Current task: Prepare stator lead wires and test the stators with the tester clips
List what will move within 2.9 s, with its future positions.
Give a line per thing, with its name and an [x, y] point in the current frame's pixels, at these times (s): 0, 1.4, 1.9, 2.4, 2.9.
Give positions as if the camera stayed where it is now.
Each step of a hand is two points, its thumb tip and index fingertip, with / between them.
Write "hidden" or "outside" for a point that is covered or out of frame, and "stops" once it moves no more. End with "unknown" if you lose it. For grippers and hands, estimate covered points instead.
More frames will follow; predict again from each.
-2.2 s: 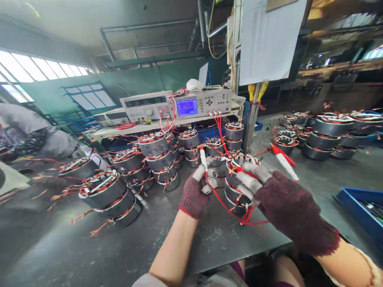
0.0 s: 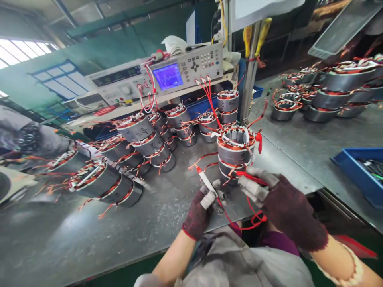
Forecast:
red and white test clip: [206, 181] [224, 214] [225, 209] [223, 207] [214, 192]
red and white test clip: [250, 179] [265, 146] [263, 157] [264, 160] [237, 190]
red and white test clip: [259, 142] [257, 142] [257, 147] [257, 152] [260, 158]
left hand: [218, 194]/[221, 184] [231, 236]/[235, 224] [232, 226]/[240, 220] [233, 224]/[236, 216] [224, 203]/[226, 196]
right hand: [259, 191]/[241, 180] [257, 150]/[263, 135] [261, 162]/[262, 153] [259, 164]/[262, 152] [246, 200]/[231, 192]

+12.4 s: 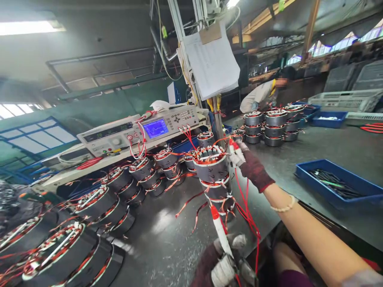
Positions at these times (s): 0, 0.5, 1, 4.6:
red and white test clip: [220, 231] [209, 228] [182, 203] [190, 239]
red and white test clip: [239, 152] [238, 155] [228, 189] hidden
red and white test clip: [232, 150] [232, 163] [233, 178] [233, 178]
grey wound stator: [217, 188] [217, 188] [217, 188] [216, 176]
left hand: [232, 256]/[238, 239] [223, 245]/[229, 232] [190, 214]/[195, 198] [226, 194]/[219, 190]
right hand: [231, 154]/[233, 143] [235, 161]/[236, 151] [237, 205]/[219, 197] unknown

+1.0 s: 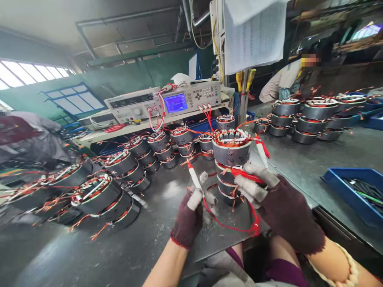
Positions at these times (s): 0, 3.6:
red and white test clip: [195, 179] [198, 210]
grey wound stator: [231, 174] [233, 161]
left hand: [203, 190]/[207, 177] [240, 180]/[233, 175]

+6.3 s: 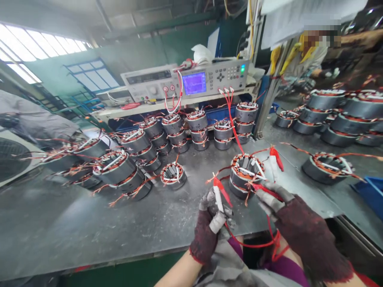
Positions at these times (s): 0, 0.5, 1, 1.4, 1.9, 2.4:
red and white test clip: [218, 197] [219, 195] [235, 221] [246, 223] [241, 217] [230, 205]
red and white test clip: hidden [265, 191] [272, 173] [276, 160] [279, 173] hidden
red and white test clip: [275, 162] [275, 162] [273, 158] [272, 155] [271, 164] [271, 173]
left hand: [223, 215]/[212, 195] [222, 215]/[210, 191] [246, 244]/[246, 230] [262, 253]/[260, 245] [250, 236]/[252, 235] [241, 216]/[243, 215]

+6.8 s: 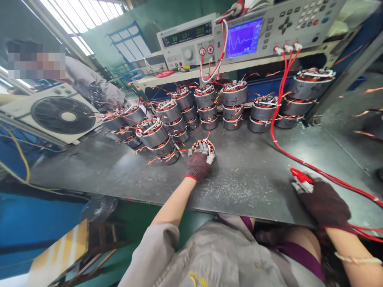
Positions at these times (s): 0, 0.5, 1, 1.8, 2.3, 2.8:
grey wound stator: [203, 151] [246, 179] [249, 182] [249, 180] [249, 180] [252, 181]
right hand: [293, 180]/[301, 175] [276, 176]/[283, 175] [265, 175]/[268, 174] [259, 177]/[266, 177] [264, 195]/[255, 187] [257, 192]/[250, 186]

